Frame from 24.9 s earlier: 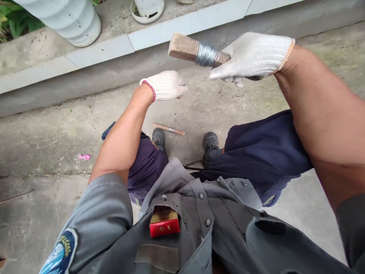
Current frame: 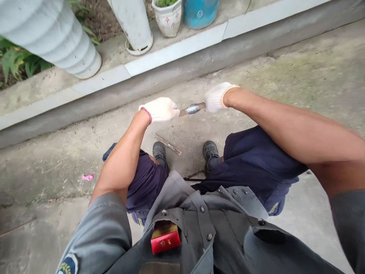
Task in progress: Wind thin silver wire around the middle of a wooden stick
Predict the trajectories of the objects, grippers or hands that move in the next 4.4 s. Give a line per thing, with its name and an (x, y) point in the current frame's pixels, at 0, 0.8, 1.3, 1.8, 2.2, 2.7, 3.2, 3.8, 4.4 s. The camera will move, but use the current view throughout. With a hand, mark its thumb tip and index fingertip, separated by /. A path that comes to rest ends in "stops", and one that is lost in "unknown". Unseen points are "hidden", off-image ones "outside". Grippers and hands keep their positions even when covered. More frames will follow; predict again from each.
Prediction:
wooden stick with silver wire coil: (192, 110) (176, 122) (187, 97) (177, 128) (188, 108) (174, 104) (177, 116) (179, 130) (175, 90)
left hand: (180, 105)/(176, 110) (176, 106)/(169, 113) (186, 111)/(183, 119) (180, 115)/(175, 121) (183, 118)/(174, 125) (180, 114)/(173, 120) (181, 118)/(172, 123) (175, 113)/(170, 119) (177, 118)/(169, 122)
right hand: (209, 113)/(212, 108) (192, 124)/(200, 121) (201, 99)/(204, 98) (194, 130)/(200, 127) (204, 112)/(205, 111) (190, 115)/(198, 113) unknown

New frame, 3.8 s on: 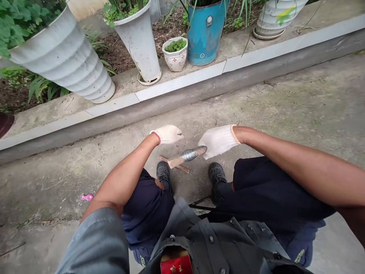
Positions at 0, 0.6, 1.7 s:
wooden stick with silver wire coil: (187, 156) (183, 118) (184, 126)
right hand: (207, 157)/(211, 154) (196, 128)/(205, 127) (197, 136)/(209, 132)

